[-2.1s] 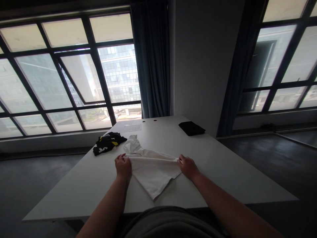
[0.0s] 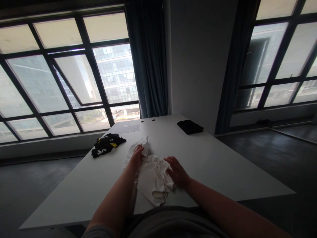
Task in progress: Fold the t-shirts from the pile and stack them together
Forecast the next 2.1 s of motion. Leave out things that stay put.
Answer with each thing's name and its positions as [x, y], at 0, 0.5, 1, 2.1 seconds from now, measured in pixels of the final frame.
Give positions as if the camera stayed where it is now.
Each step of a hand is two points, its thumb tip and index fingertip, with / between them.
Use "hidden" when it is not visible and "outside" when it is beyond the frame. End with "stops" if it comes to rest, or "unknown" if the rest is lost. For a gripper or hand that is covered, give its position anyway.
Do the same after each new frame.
white t-shirt: [151, 175] [163, 179] [163, 177] [159, 181]
left hand: [145, 148]/[145, 147] [152, 154]/[151, 151] [143, 153]/[144, 152] [137, 162]/[135, 164]
right hand: [167, 169]/[163, 159] [174, 163]/[171, 156] [176, 166]/[171, 161] [175, 171]/[179, 168]

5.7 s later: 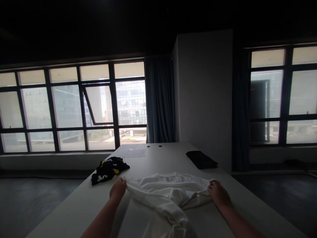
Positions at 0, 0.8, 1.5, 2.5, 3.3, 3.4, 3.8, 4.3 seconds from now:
white t-shirt: [166, 200] [167, 198] [169, 208] [168, 214] [168, 222] [168, 221] [168, 217] [170, 216]
left hand: [124, 180]/[125, 182] [148, 196]/[151, 190] [136, 217]/[145, 209] [133, 199]/[135, 205] [146, 201]/[143, 196] [150, 197]/[146, 191] [151, 187]/[148, 182] [160, 184]/[158, 179]
right hand: [211, 187]/[208, 187] [189, 195]/[188, 191] [197, 213]/[187, 205] [202, 204]/[200, 206] [186, 202]/[184, 195] [180, 200]/[180, 191] [180, 188]/[181, 181] [175, 185]/[176, 178]

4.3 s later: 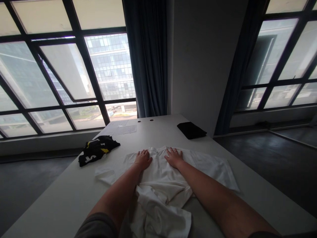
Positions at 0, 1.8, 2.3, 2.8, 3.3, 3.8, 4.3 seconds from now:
white t-shirt: [160, 181] [158, 178] [157, 180] [157, 179] [157, 179] [156, 170] [157, 171]
right hand: [165, 156]/[167, 149] [198, 158]/[198, 154] [185, 167]/[183, 168] [182, 177]/[186, 182] [179, 186]/[174, 172] [175, 173]/[173, 165] [183, 174]/[175, 170]

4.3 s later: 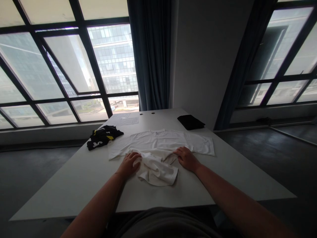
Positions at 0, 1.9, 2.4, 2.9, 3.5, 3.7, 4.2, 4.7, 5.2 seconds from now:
white t-shirt: [157, 153] [159, 159] [160, 160] stops
left hand: [138, 162]/[141, 157] [129, 153]/[132, 160] [128, 154]/[128, 163] [145, 148]/[142, 153] [154, 162]/[153, 154] [153, 162]/[153, 155] [139, 155]/[135, 149] [122, 156]/[122, 151] [119, 155]/[115, 152]
right hand: [180, 157]/[174, 153] [186, 157]/[185, 161] [193, 155]/[199, 157] [180, 147]/[178, 150] [165, 162]/[164, 159] stops

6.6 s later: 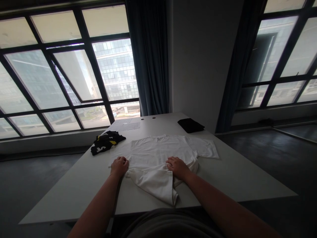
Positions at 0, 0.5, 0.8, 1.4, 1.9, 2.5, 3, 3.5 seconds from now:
left hand: [127, 161]/[126, 161] [128, 162]/[127, 163] [128, 162]/[127, 163] [128, 161]/[126, 163] [131, 159]/[133, 158] [137, 171]/[141, 168] [126, 165]/[124, 160] [121, 164]/[119, 165]
right hand: [168, 165]/[166, 163] [168, 165]/[166, 163] [168, 165]/[166, 163] [168, 165]/[166, 164] [168, 165]/[166, 163] [171, 165]/[170, 165] [183, 158]/[184, 163] [189, 161]/[190, 166]

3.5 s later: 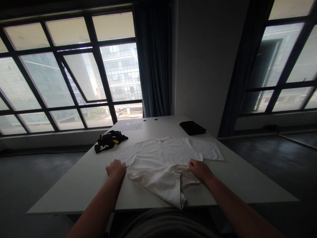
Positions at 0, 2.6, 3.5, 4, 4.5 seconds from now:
left hand: [123, 162]/[121, 163] [126, 158]/[126, 151] [145, 151]/[143, 148] unknown

